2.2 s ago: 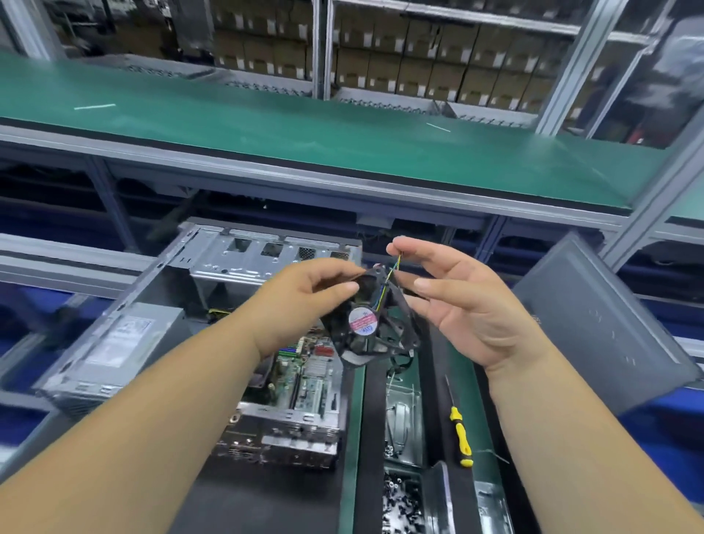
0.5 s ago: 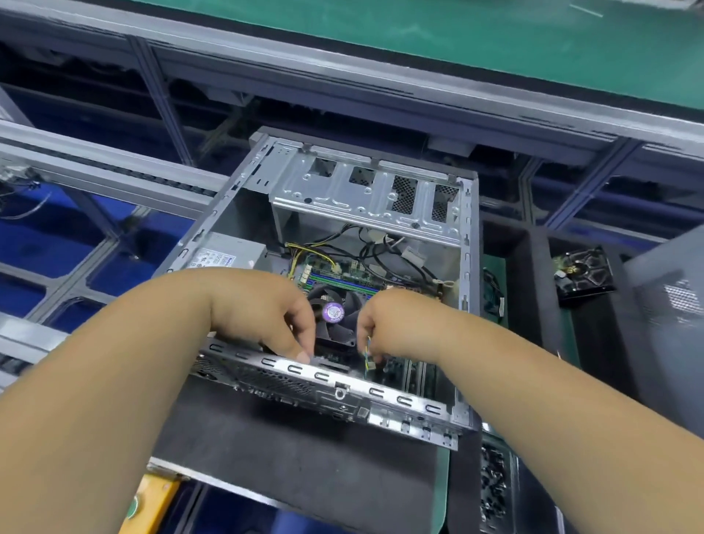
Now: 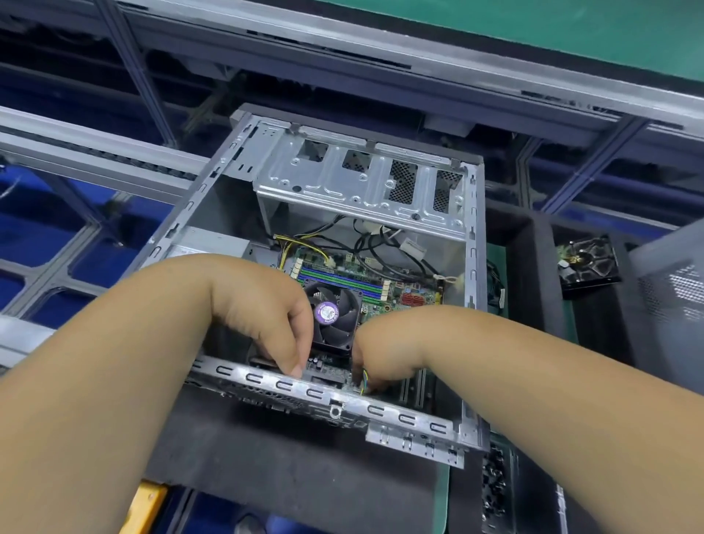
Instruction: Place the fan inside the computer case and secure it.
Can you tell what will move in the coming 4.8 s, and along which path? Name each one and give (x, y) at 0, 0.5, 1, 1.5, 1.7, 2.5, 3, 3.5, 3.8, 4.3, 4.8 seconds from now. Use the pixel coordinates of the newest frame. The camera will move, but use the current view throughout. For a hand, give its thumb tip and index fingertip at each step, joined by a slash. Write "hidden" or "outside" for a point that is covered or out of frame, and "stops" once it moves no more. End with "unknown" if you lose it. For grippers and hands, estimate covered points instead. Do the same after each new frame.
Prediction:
black case fan: (310, 370) (302, 354) (311, 347) (310, 342) (309, 341) (308, 333) stops
yellow and black screwdriver: (585, 423) (585, 423) (585, 423) (585, 423) (585, 423) (582, 417) (549, 447) (526, 464) (530, 468) (607, 470) outside
small fan screw: hidden hidden hidden hidden hidden hidden hidden hidden hidden (553, 510) (653, 461)
left hand: (301, 378)/(302, 373) (307, 333)/(322, 336) (313, 339)/(335, 314) (361, 343)/(382, 329) (414, 379)/(440, 370) (562, 407)/(562, 387) (554, 410)/(547, 395) (552, 406)/(546, 396) (553, 404)/(545, 395) (558, 405)/(560, 394) (616, 413)/(649, 423)
right hand: (369, 384)/(373, 375) (387, 348)/(379, 344) (428, 302)/(392, 253) (561, 357)/(547, 337) (582, 380)/(571, 369) (570, 431)/(595, 429) (546, 431)/(567, 444) (519, 446)/(541, 460) (523, 448)/(548, 466) (626, 445)/(631, 461) outside

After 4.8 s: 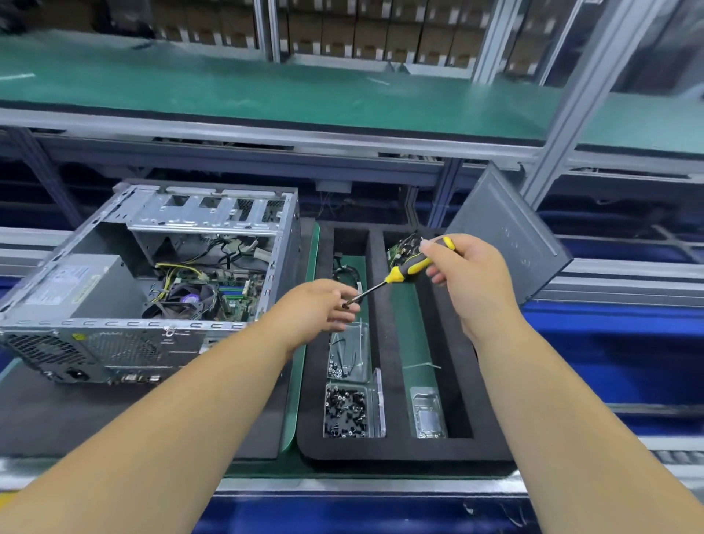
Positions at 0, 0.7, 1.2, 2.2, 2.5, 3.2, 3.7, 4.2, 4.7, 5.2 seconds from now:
black case fan: (172, 310) (172, 310) (172, 310) (171, 318) (175, 316) (133, 342) (128, 343) (125, 345) stops
yellow and black screwdriver: (405, 270) (409, 271) (364, 263) (182, 253) (175, 271) (148, 387) (122, 413) (116, 406) (110, 414) (107, 418)
small fan screw: (344, 305) (347, 298) (298, 273) (168, 211) (165, 217) (152, 316) (135, 338) (130, 335) (123, 345) (121, 349)
left hand: (337, 293)/(357, 295) (345, 298)/(348, 299) (296, 274)/(300, 274) (178, 300)/(189, 300) (179, 301)/(184, 305) (150, 309)/(148, 323) (149, 310)/(149, 320) (135, 313)/(153, 319) (138, 312)/(137, 323) (133, 312)/(141, 318)
right hand: (426, 240)/(421, 252) (434, 241)/(427, 251) (383, 261)/(387, 257) (198, 256)/(196, 270) (196, 274)/(190, 291) (163, 378)/(162, 392) (141, 404)/(135, 414) (138, 393)/(131, 408) (130, 404)/(124, 419) (130, 406)/(118, 422)

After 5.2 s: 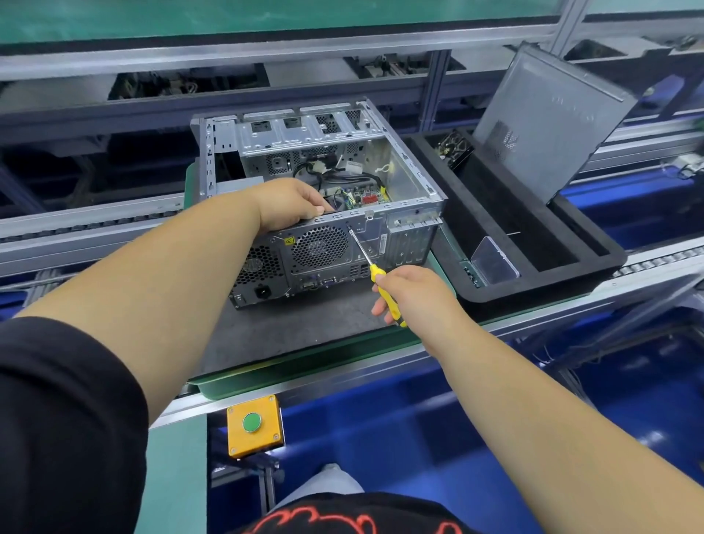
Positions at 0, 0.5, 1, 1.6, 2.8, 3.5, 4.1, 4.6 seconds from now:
right hand: (380, 272)/(371, 288) (378, 270)/(371, 287) (375, 266)/(367, 284) (375, 267)/(366, 288) (358, 259)/(360, 276) (378, 256)/(354, 284) stops

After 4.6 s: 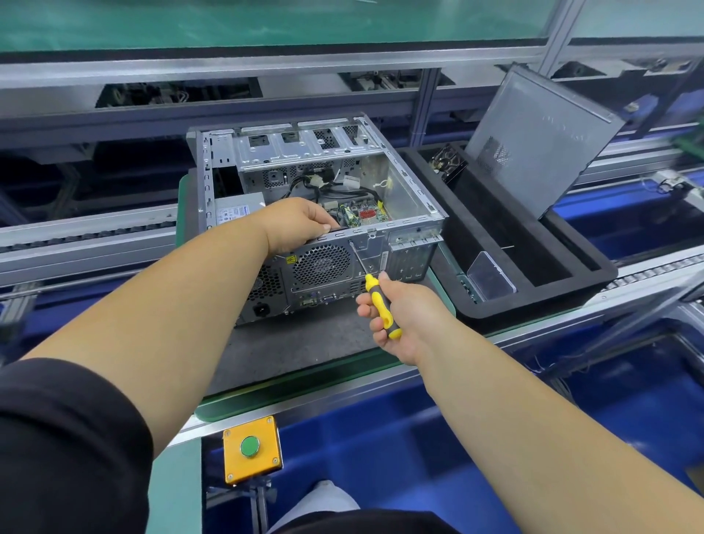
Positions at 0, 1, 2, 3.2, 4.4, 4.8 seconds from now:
yellow and black screwdriver: (374, 288) (374, 290) (374, 290) (374, 289) (384, 217) (437, 156)
left hand: (327, 224)/(343, 229) (328, 224)/(341, 228) (328, 223)/(342, 228) (329, 225)/(342, 230) (329, 220)/(342, 223) (340, 208)/(352, 211)
right hand: (381, 275)/(356, 304) (370, 276)/(361, 301) (366, 276)/(361, 302) (365, 278)/(363, 299) (388, 221)/(378, 218) (444, 160)/(446, 158)

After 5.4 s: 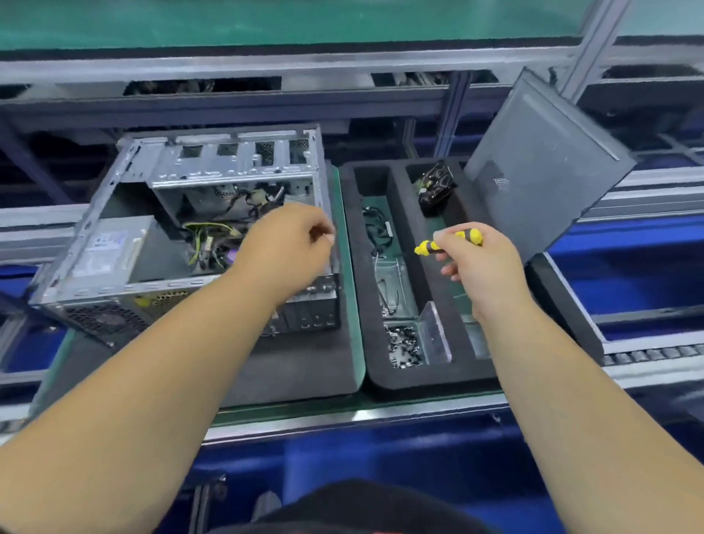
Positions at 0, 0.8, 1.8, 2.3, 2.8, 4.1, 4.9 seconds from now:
yellow and black screwdriver: (435, 246) (417, 318) (425, 303) (468, 246) (506, 208) (165, 263) (124, 376)
small fan screw: hidden hidden (407, 330) (417, 281) (437, 238) (101, 248) (87, 312)
left hand: (328, 234)/(331, 239) (394, 295)/(402, 284) (385, 296)/(395, 288) (402, 282)/(413, 284) (421, 240)/(438, 235) (118, 239)/(123, 236) (121, 280)/(149, 273)
right hand: (439, 232)/(437, 237) (407, 307)/(427, 318) (420, 288)/(431, 299) (476, 221)/(472, 241) (534, 174)/(517, 198) (180, 259)/(183, 264) (121, 381)/(123, 383)

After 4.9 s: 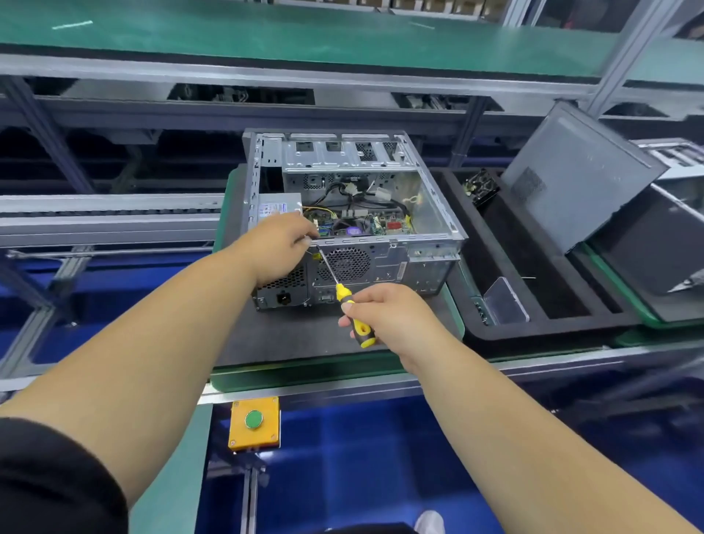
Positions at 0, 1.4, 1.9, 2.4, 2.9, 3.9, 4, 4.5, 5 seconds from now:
yellow and black screwdriver: (347, 299) (332, 300) (326, 301) stops
right hand: (345, 303)/(345, 305) (338, 297)/(315, 305) (330, 291)/(300, 305) (335, 293)/(301, 310) stops

